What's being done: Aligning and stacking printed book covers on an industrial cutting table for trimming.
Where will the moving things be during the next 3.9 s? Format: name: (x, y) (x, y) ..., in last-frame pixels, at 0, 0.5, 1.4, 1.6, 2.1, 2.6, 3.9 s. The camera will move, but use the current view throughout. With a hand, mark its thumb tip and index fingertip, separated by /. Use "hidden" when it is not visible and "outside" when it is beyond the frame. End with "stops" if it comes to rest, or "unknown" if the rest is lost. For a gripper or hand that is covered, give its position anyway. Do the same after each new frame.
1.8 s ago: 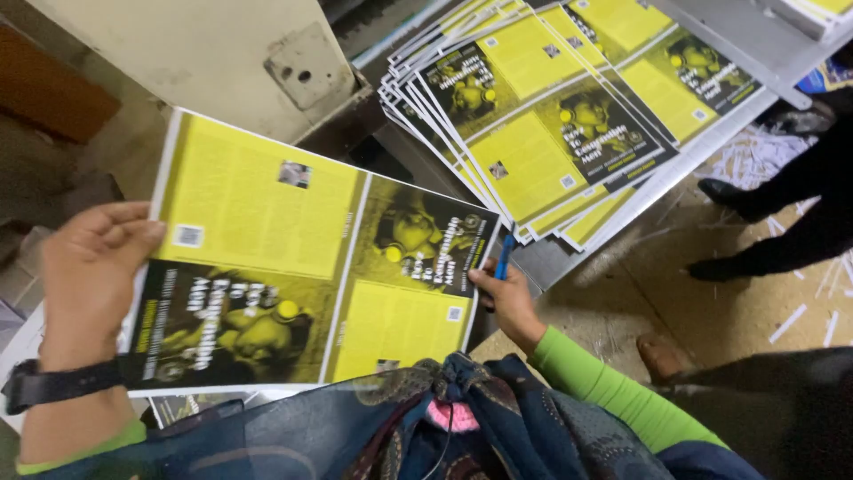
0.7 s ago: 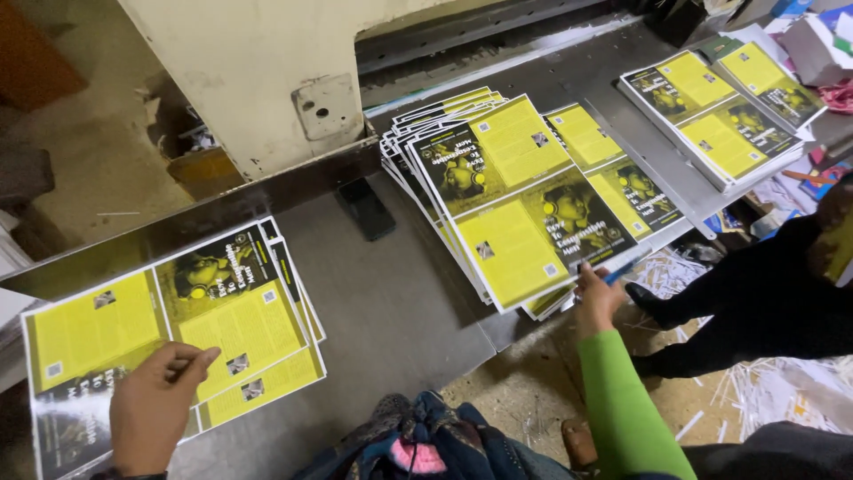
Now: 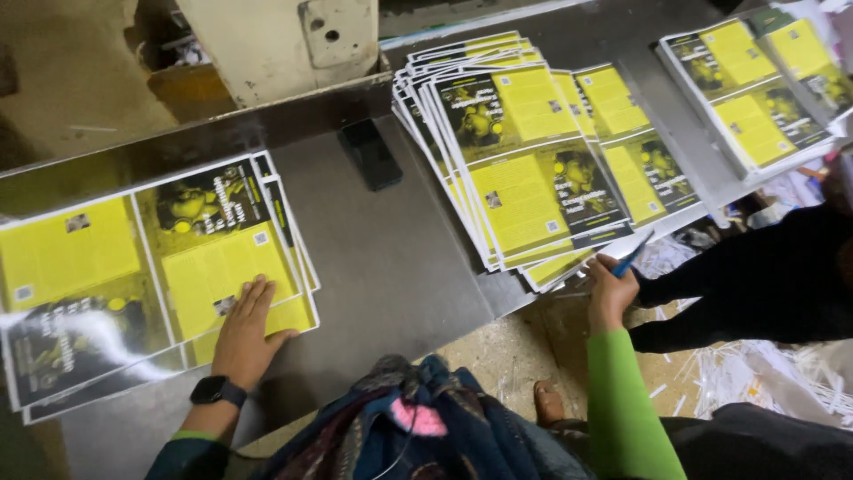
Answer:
book cover sheet with white back: (149, 273) (149, 273) (138, 274) (131, 276) (52, 277) (203, 303) (209, 243)
blue utility knife: (629, 257) (582, 278) (480, 278) (479, 283) (429, 284) (368, 251) (344, 196)
left hand: (298, 332)/(273, 285) (284, 315)/(275, 297) (273, 303)/(263, 303) (244, 294)/(242, 292) outside/(58, 237) (258, 189)/(277, 177) (328, 216)/(327, 187)
right hand: (588, 259)/(599, 258) (538, 284)/(549, 279) (449, 298)/(452, 289) (449, 300)/(451, 294) (399, 303)/(396, 282) (329, 281)/(342, 266) (344, 205)/(339, 190)

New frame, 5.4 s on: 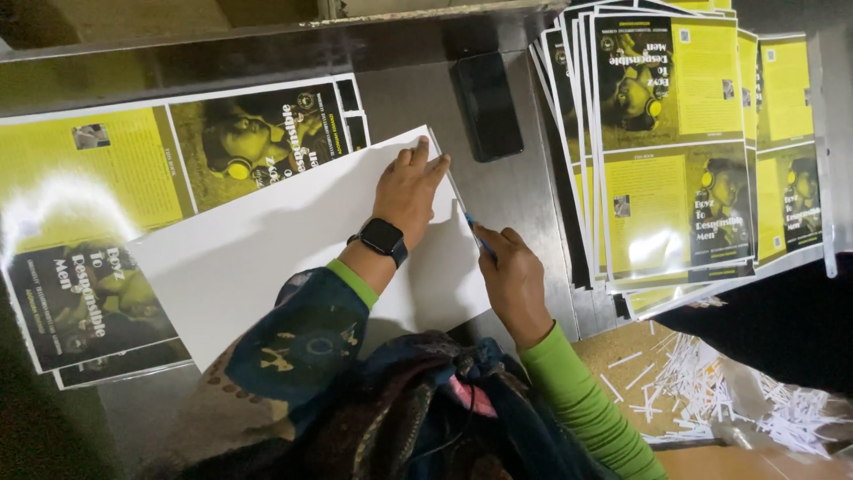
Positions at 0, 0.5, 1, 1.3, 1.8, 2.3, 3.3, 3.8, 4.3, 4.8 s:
book cover sheet with white back: (304, 256) (307, 253) (313, 248) (313, 245) (316, 249) (351, 276) (368, 278) (376, 268) (391, 300) (391, 300)
blue utility knife: (480, 237) (492, 270) (509, 304) (513, 318) (535, 315) (492, 213) (544, 338) (649, 387) (670, 383) (689, 386)
left hand: (425, 213)/(443, 160) (428, 214)/(443, 157) (425, 209)/(447, 154) (424, 209)/(446, 152) (419, 205)/(454, 164) (400, 178)/(388, 161) (394, 141)/(385, 134) (382, 117)/(373, 103) (390, 233)/(402, 197) (303, 302)/(306, 277)
right hand: (486, 253)/(476, 231) (505, 294)/(494, 272) (521, 333)/(516, 307) (529, 346)/(522, 323) (539, 342)/(541, 325) (460, 232)/(479, 209) (520, 360)/(526, 353) (637, 409)/(636, 385) (674, 386)/(658, 365) (704, 378)/(673, 372)

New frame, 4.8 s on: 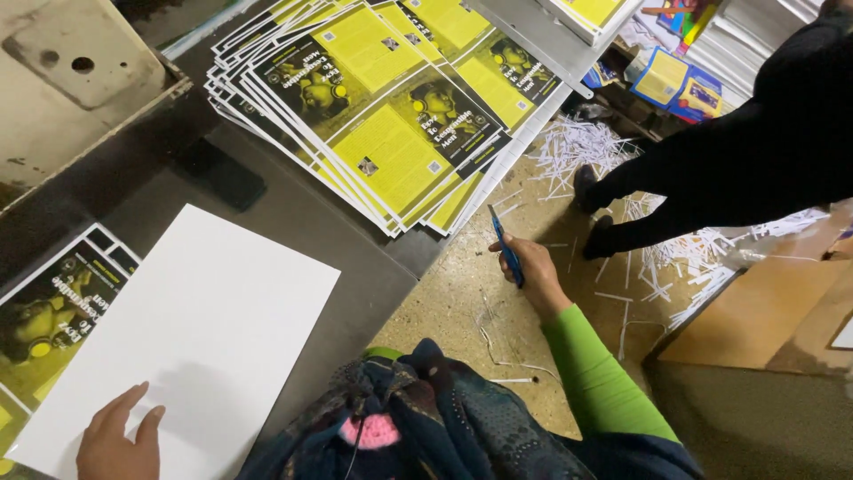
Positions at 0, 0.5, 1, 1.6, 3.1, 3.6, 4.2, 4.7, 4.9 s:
blue utility knife: (507, 249) (501, 244) (503, 251) (393, 295) (519, 150) (546, 134) (581, 57) stops
left hand: (157, 408)/(145, 387) (176, 391)/(166, 368) (218, 366)/(211, 338) (400, 272)/(403, 295) (229, 351)/(242, 334) (138, 423)/(148, 399) (138, 441)/(147, 419) (106, 467)/(116, 443) (92, 446)/(101, 421)
right hand: (507, 236)/(491, 249) (502, 233)/(487, 241) (507, 240)/(489, 245) (393, 293)/(391, 288) (526, 186)/(520, 185) (554, 162)/(548, 165) (538, 173)/(528, 175) (472, 224)/(465, 224) (469, 239)/(460, 236)

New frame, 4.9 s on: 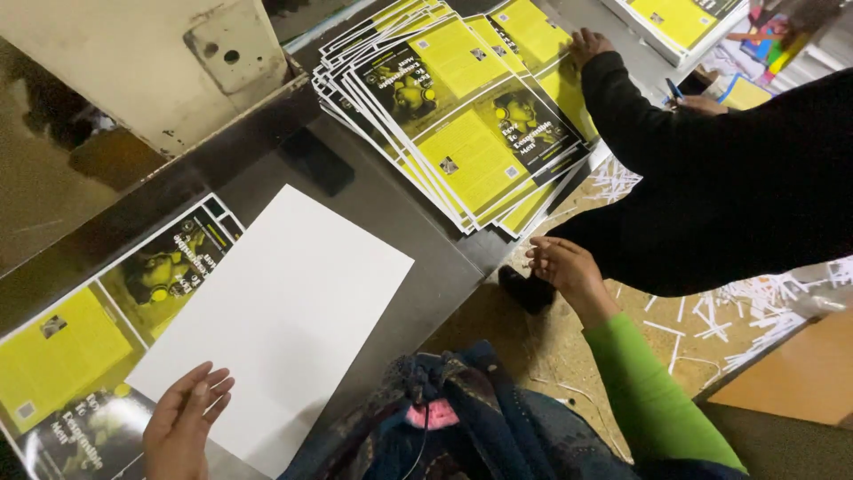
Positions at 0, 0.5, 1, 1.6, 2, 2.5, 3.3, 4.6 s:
left hand: (203, 388)/(208, 368) (216, 343)/(223, 330) (402, 221)/(393, 213) (445, 169)/(408, 201) (456, 186)/(418, 208) (450, 184)/(424, 182) (452, 190)/(430, 187) (466, 203)/(439, 205)
right hand: (542, 246)/(532, 242) (548, 223)/(539, 216) (540, 210)/(539, 209) (527, 179)/(523, 194) (522, 169)/(514, 191) (538, 179)/(527, 186) (605, 330)/(610, 321) (589, 253)/(571, 244)

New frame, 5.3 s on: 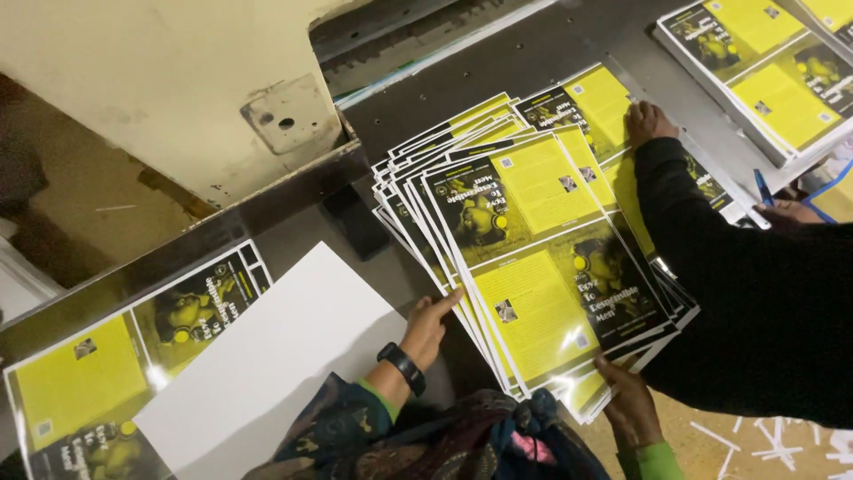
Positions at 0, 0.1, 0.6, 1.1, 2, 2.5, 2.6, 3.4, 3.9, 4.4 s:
yellow and black book cover sheet: (538, 248) (539, 243) (544, 252) (548, 279) (530, 310) (477, 333) (470, 330) hidden hidden hidden
stack of printed book cover sheets: (530, 253) (532, 250) (538, 258) (538, 285) (523, 314) (479, 321) (463, 308) (383, 378) (353, 404) (347, 360)
left hand: (462, 292)/(431, 297) (454, 272)/(445, 275) (443, 258)/(406, 250) (384, 244)/(387, 263) (419, 292)/(412, 274) (301, 377)/(271, 359) (263, 378)/(218, 351) (246, 432)/(220, 390) (220, 456)/(146, 403) (222, 413)/(163, 392)
right hand: (600, 357)/(589, 354) (600, 357)/(590, 358) (609, 363)/(612, 354) (612, 393)/(616, 375) (623, 397)/(629, 401) (608, 422)/(616, 403) (609, 409)/(622, 366) (515, 379)/(529, 351) (480, 399)/(530, 302) (475, 363)/(503, 322)

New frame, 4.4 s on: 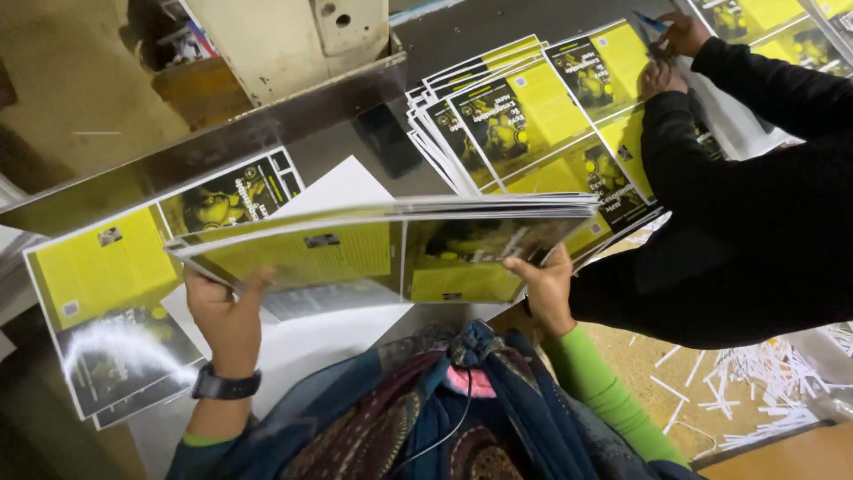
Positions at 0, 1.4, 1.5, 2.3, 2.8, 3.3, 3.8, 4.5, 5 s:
stack of printed book cover sheets: (393, 247) (405, 282) (398, 277) (389, 270) (376, 286) (391, 302) (384, 295) (373, 248) (365, 258)
yellow and black paperback book: hidden hidden hidden (484, 267) (659, 293) (409, 135) (356, 152) stops
left hand: (276, 280)/(222, 252) (300, 306)/(378, 283) (309, 296)/(387, 275) (318, 303)/(375, 246) (335, 302)/(357, 272) (350, 314)/(358, 300) (338, 305)/(350, 288) (252, 299)/(212, 287) (244, 295)/(202, 278)
right hand: (505, 265)/(533, 231) (545, 294)/(552, 283) (546, 302)/(549, 294) (521, 306)/(522, 270) (619, 66)/(599, 61) (460, 144)/(467, 133) (471, 143)/(436, 147) (499, 260)/(516, 237) (484, 255)/(505, 230)

